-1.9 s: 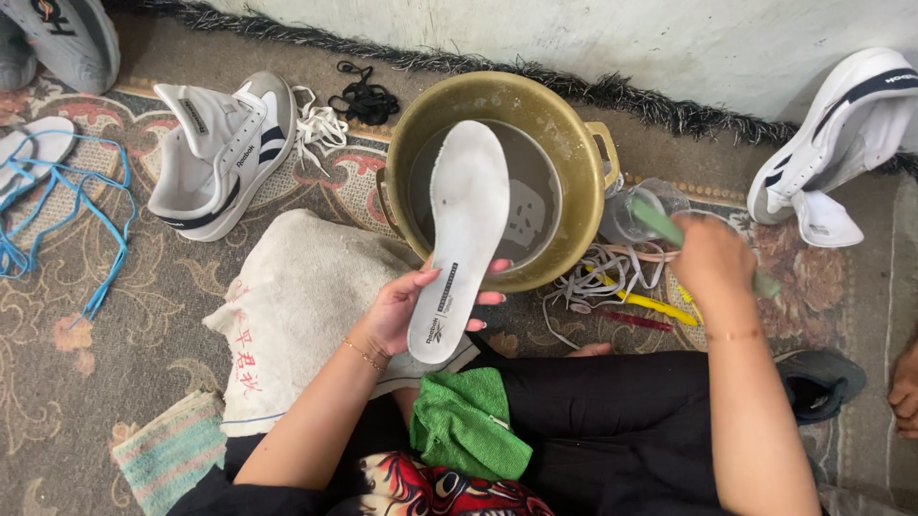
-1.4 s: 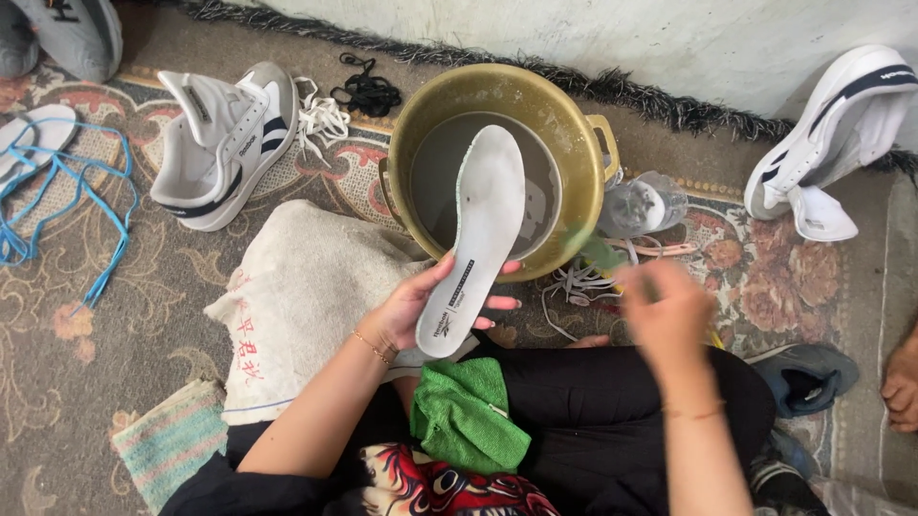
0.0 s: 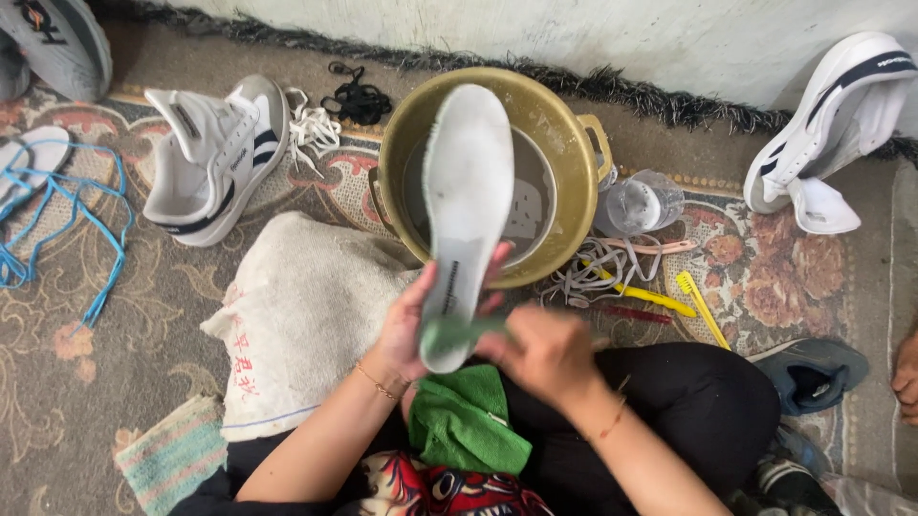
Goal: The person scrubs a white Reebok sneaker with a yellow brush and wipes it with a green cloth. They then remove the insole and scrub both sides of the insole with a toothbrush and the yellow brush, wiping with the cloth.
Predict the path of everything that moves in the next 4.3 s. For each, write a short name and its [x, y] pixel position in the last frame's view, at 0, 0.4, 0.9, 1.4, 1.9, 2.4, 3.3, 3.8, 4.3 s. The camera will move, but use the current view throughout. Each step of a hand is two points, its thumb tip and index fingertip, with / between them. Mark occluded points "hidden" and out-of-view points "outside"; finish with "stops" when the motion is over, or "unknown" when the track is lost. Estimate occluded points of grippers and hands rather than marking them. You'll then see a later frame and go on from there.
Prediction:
white Reebok insole: [465, 226] [432, 219] [424, 237] [459, 231] [412, 200] [433, 238] [387, 205] [311, 179] [368, 219]
green brush: [502, 334] [490, 351] [519, 309] [533, 290] [499, 332] [505, 314] [472, 317] [461, 349] [489, 320]
left hand: [432, 256]/[485, 240] [423, 251]/[461, 221] [407, 247]/[458, 219] [437, 273]/[464, 248] [393, 247]/[434, 224] [415, 247]/[454, 231] [385, 263]/[422, 211] [343, 252]/[406, 202] [375, 260]/[418, 205]
right hand: [482, 339]/[521, 339] [471, 363]/[502, 353] [498, 331]/[528, 326] [508, 299]/[542, 307] [478, 337]/[511, 336] [485, 330]/[521, 331] [459, 318]/[475, 333] [456, 343]/[469, 367] [473, 325]/[493, 338]

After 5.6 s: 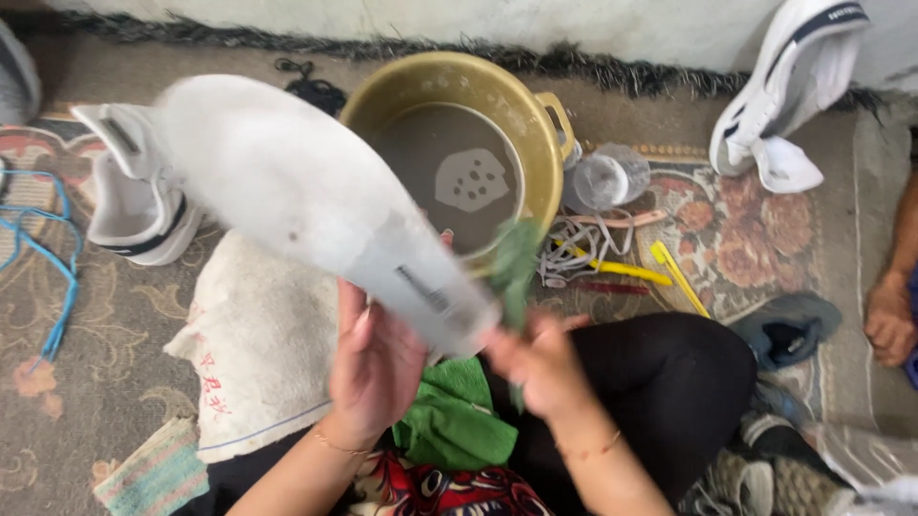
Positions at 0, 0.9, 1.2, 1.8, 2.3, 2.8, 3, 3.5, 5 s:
white Reebok insole: [330, 215] [448, 268] [438, 271] [457, 261] [456, 273] [454, 264] [462, 273] [444, 266] [464, 277]
green brush: [514, 301] [680, 210] [660, 208] [511, 315] [528, 258] [481, 320] [524, 259] [481, 326] [567, 264]
left hand: [375, 311]/[366, 261] [396, 282]/[456, 259] [385, 282]/[450, 258] [410, 275]/[462, 264] [415, 274]/[441, 235] [400, 275]/[440, 251] [409, 277]/[451, 245] [393, 269]/[460, 259] [421, 295]/[464, 295]
right hand: [488, 332]/[489, 319] [657, 219]/[665, 197] [647, 216]/[647, 211] [494, 307]/[533, 317] [500, 278]/[537, 285] [465, 313]/[503, 321] [501, 272]/[534, 288] [469, 319]/[504, 325] [563, 246]/[574, 265]

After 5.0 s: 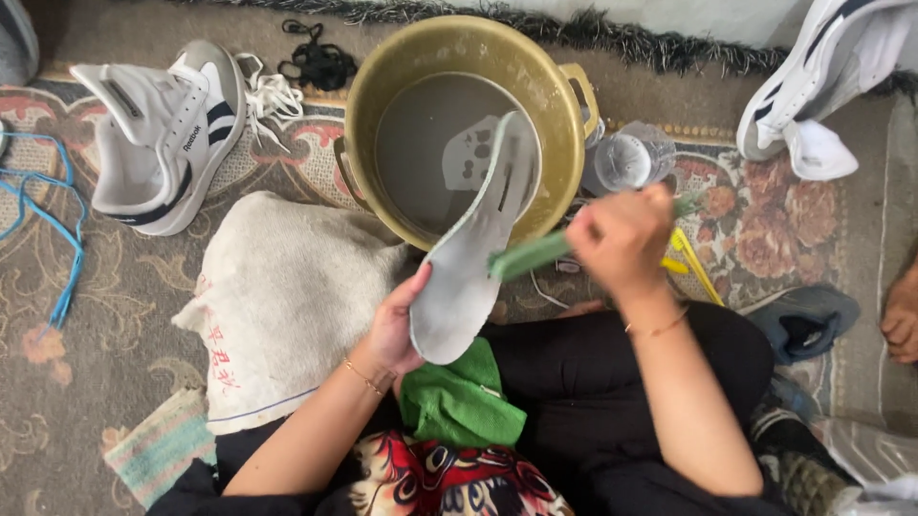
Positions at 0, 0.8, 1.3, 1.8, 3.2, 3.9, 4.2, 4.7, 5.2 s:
white Reebok insole: [473, 249] [467, 245] [463, 232] [457, 218] [453, 247] [460, 236] [445, 221] [452, 276] [443, 249]
green brush: [581, 239] [546, 264] [557, 247] [504, 312] [540, 296] [673, 251] [591, 262] stops
yellow scrub brush: [697, 267] [697, 267] [697, 267] [697, 267] [697, 267] [697, 267] [697, 267] [691, 268] [720, 165]
left hand: [429, 266]/[472, 267] [419, 263]/[464, 261] [413, 257]/[457, 257] [403, 256]/[455, 254] [385, 239]/[450, 208] [392, 266]/[441, 202] [360, 281]/[465, 212] [399, 288]/[470, 256] [386, 268]/[457, 239]
right hand: [578, 219]/[588, 241] [550, 245]/[558, 264] [568, 236]/[573, 272] [521, 285]/[529, 315] [566, 276]/[569, 310] [663, 234]/[684, 276] [680, 233]/[675, 234] [676, 258]/[679, 262] [719, 181]/[713, 161]

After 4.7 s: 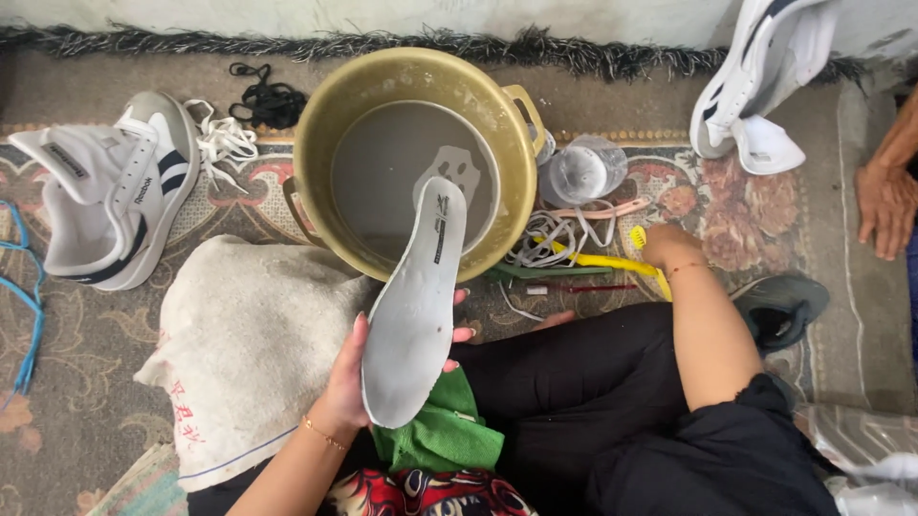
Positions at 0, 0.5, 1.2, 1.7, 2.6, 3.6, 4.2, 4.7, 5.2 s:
white Reebok insole: [417, 298] [407, 271] [405, 271] [429, 282] [432, 289] [434, 289] [436, 290] [437, 288] [441, 284]
yellow scrub brush: [656, 267] [675, 174] [628, 186] [483, 297] [506, 274] [495, 303] [520, 272] [513, 294] [522, 297]
left hand: [361, 317]/[437, 275] [350, 297]/[422, 258] [361, 299]/[424, 256] [405, 321]/[451, 281] [399, 326]/[460, 294] [397, 336]/[412, 335] [403, 335]/[427, 329] [400, 337]/[421, 335] [402, 340]/[420, 338]
right hand: [652, 251]/[656, 254] [681, 174]/[673, 155] [644, 205]/[641, 181] [488, 262]/[493, 272] [508, 246]/[519, 269] [492, 274]/[504, 291] [509, 258]/[520, 274] [506, 272]/[520, 287] [513, 266]/[524, 287]

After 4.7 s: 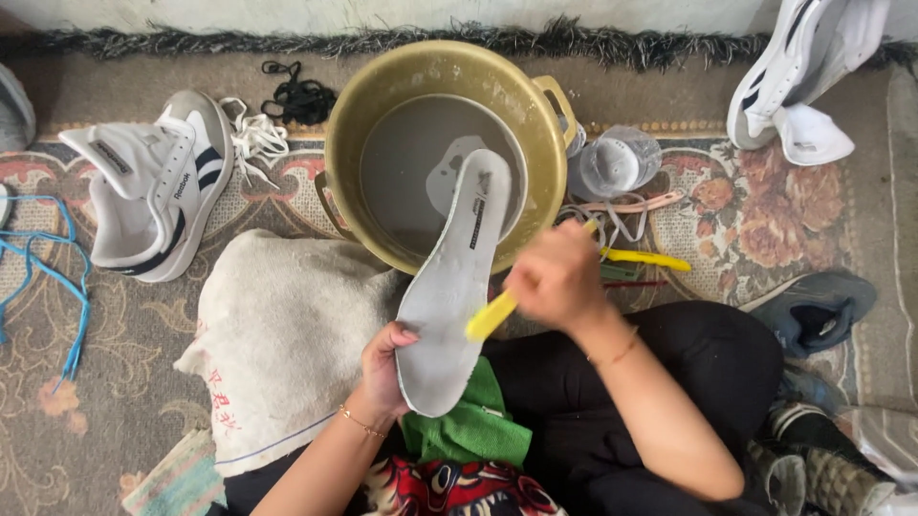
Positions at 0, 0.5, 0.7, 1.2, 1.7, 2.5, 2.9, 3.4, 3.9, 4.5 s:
white Reebok insole: [452, 284] [456, 280] [453, 286] [456, 272] [457, 301] [490, 288] [467, 335] [479, 317] [409, 289] [341, 301]
yellow scrub brush: [522, 288] [526, 291] [545, 252] [490, 315] [520, 259] [446, 350] [470, 287] [451, 339] [506, 314] [502, 346]
left hand: [415, 331]/[436, 330] [417, 335]/[435, 333] [416, 336]/[438, 332] [406, 307]/[459, 299] [419, 287]/[458, 252] [435, 289]/[484, 287] [433, 299]/[481, 288] [427, 308]/[467, 270] [379, 363]/[416, 254] [309, 381]/[340, 265]
right hand: [520, 268]/[535, 283] [527, 262]/[538, 283] [542, 240]/[553, 263] [497, 281]/[507, 304] [507, 254]/[515, 274] [422, 325]/[445, 329] [442, 287]/[467, 297] [436, 307]/[449, 316] [493, 301]/[515, 326] [493, 337]/[490, 354]

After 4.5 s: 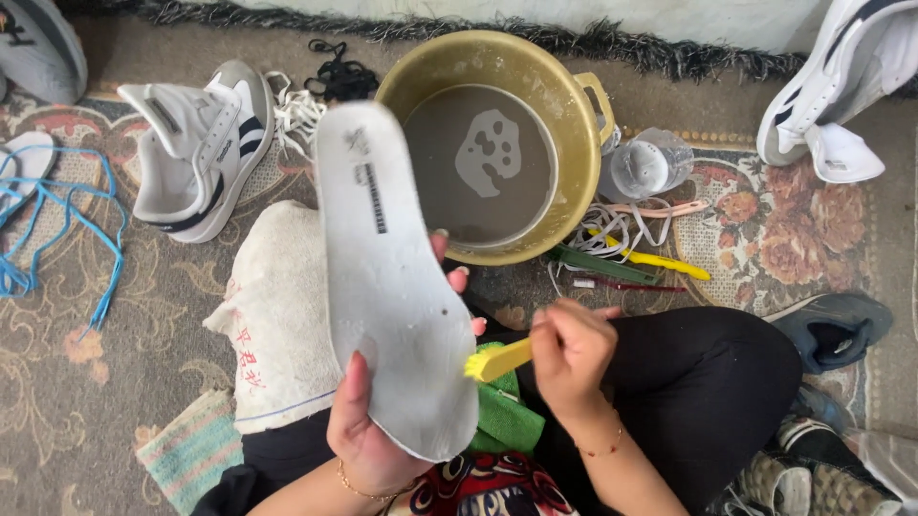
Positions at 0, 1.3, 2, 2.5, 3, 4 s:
white Reebok insole: [393, 284] [400, 261] [389, 275] [402, 281] [414, 266] [414, 267]
yellow scrub brush: [534, 345] [481, 421] [518, 374] [515, 386] [493, 408] [509, 388]
left hand: [363, 359]/[390, 249] [367, 349]/[406, 248] [359, 346]/[398, 241] [370, 345]/[409, 242] [383, 349]/[419, 246] [391, 363]/[427, 258]
right hand: [527, 336]/[519, 353] [502, 384]/[498, 399] [520, 358]/[515, 376] [525, 362]/[527, 385] [512, 366]/[518, 390] [532, 350]/[532, 376]

